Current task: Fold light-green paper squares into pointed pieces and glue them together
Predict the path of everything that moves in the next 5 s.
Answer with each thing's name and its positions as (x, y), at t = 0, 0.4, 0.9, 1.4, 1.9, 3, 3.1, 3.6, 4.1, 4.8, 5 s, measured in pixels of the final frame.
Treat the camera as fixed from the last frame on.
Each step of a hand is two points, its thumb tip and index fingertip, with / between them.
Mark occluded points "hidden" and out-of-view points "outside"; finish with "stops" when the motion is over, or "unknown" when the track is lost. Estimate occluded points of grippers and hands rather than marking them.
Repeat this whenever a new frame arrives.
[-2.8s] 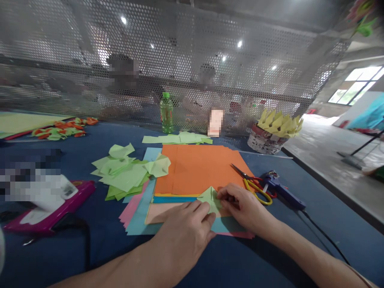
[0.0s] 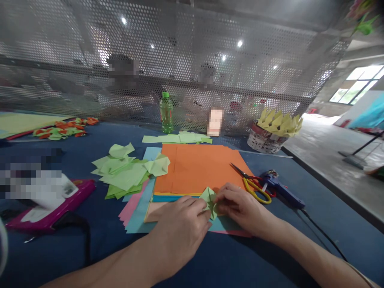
left hand: (209, 222)/(211, 222) (210, 225)/(214, 222) (209, 225)/(213, 223) (208, 225)/(213, 223) (209, 225)/(215, 222) (218, 248)/(221, 215) (221, 251)/(221, 217) (221, 250)/(218, 221) (220, 247)/(217, 222) stops
right hand: (224, 206)/(216, 206) (222, 205)/(218, 208) (221, 207)/(223, 212) (221, 210)/(224, 212) (225, 210)/(226, 212) (226, 210)/(227, 212) (225, 209)/(226, 212) (228, 208)/(225, 203) (233, 207)/(224, 202) (230, 201)/(217, 194) (229, 200)/(214, 196)

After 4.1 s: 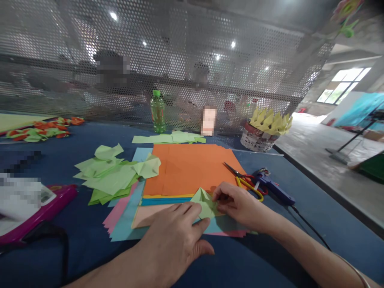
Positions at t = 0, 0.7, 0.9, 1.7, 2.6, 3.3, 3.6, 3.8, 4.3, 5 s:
left hand: (212, 249)/(209, 223) (212, 249)/(209, 226) (212, 247)/(209, 224) (211, 245)/(210, 225) (209, 237)/(207, 222) (208, 235)/(209, 219) (205, 232)/(208, 207) (204, 229)/(207, 202) (202, 234)/(205, 211) (202, 235)/(205, 210)
right hand: (225, 207)/(216, 203) (223, 201)/(209, 195) (221, 201)/(207, 197) (209, 197)/(204, 192) (217, 201)/(214, 196) (218, 202)/(208, 205) (220, 202)/(209, 205) (221, 203)/(209, 205) (218, 202)/(209, 204) (220, 213)/(213, 216)

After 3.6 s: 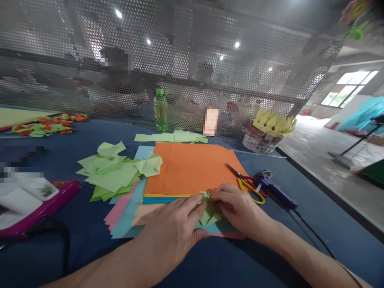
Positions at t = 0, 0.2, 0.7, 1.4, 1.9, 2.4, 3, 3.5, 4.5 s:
light-green folded paper piece: (208, 208) (208, 208) (208, 208) (207, 209) (206, 209) (203, 208) (202, 208) stops
left hand: (206, 232)/(209, 208) (204, 230)/(208, 203) (202, 235)/(205, 212) (202, 236)/(206, 211) (203, 234)/(205, 213) (199, 229)/(199, 213) (197, 229)/(197, 212) (197, 226)/(197, 213) (192, 221)/(194, 215)
right hand: (221, 203)/(210, 206) (222, 204)/(210, 206) (219, 203)/(210, 205) (220, 214)/(214, 217) (218, 215)/(216, 216) (214, 225)/(214, 216) (217, 220)/(212, 219) (216, 218)/(212, 213) (214, 213)/(206, 216)

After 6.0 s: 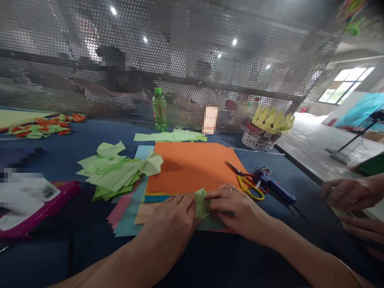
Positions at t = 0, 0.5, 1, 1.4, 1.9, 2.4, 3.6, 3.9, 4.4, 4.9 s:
left hand: (193, 214)/(197, 210) (197, 217)/(205, 207) (194, 217)/(199, 201) (195, 213)/(197, 200) (201, 220)/(199, 210) (199, 221)/(200, 211) (198, 221)/(200, 211) (198, 223)/(200, 209) stops
right hand: (215, 210)/(209, 215) (218, 204)/(217, 212) (213, 205)/(211, 209) (215, 203)/(210, 208) stops

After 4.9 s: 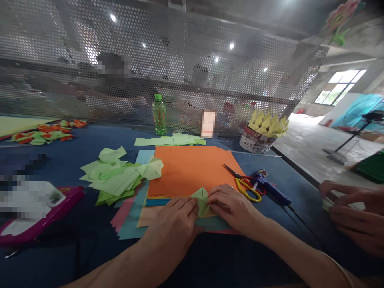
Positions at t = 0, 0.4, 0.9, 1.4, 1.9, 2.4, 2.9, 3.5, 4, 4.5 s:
left hand: (197, 224)/(200, 209) (197, 225)/(200, 209) (200, 227)/(206, 208) stops
right hand: (212, 206)/(208, 207) (212, 206)/(208, 207) (213, 210)/(213, 214) (211, 207)/(210, 209) (210, 206)/(209, 209) (210, 206)/(209, 210) (210, 207)/(210, 209) stops

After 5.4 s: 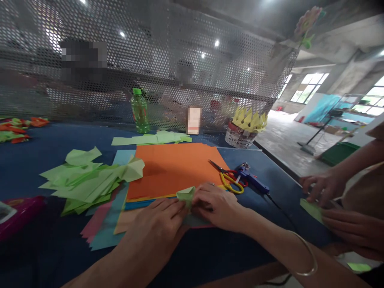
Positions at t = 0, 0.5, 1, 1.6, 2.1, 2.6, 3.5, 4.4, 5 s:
left hand: (183, 220)/(191, 213) (184, 219)/(190, 214) (183, 216)/(190, 216) (181, 218)/(186, 219) (181, 219)/(186, 222) (181, 219)/(185, 222) (181, 218)/(187, 219) (185, 224)/(194, 219) (181, 224)/(193, 213)
right hand: (196, 208)/(194, 208) (196, 205)/(194, 207) (193, 201)/(195, 204) (193, 203)/(195, 202) (196, 202)/(196, 201) (198, 200)/(196, 202) (199, 196)/(196, 198) (199, 200)/(199, 203) (196, 202)/(197, 204)

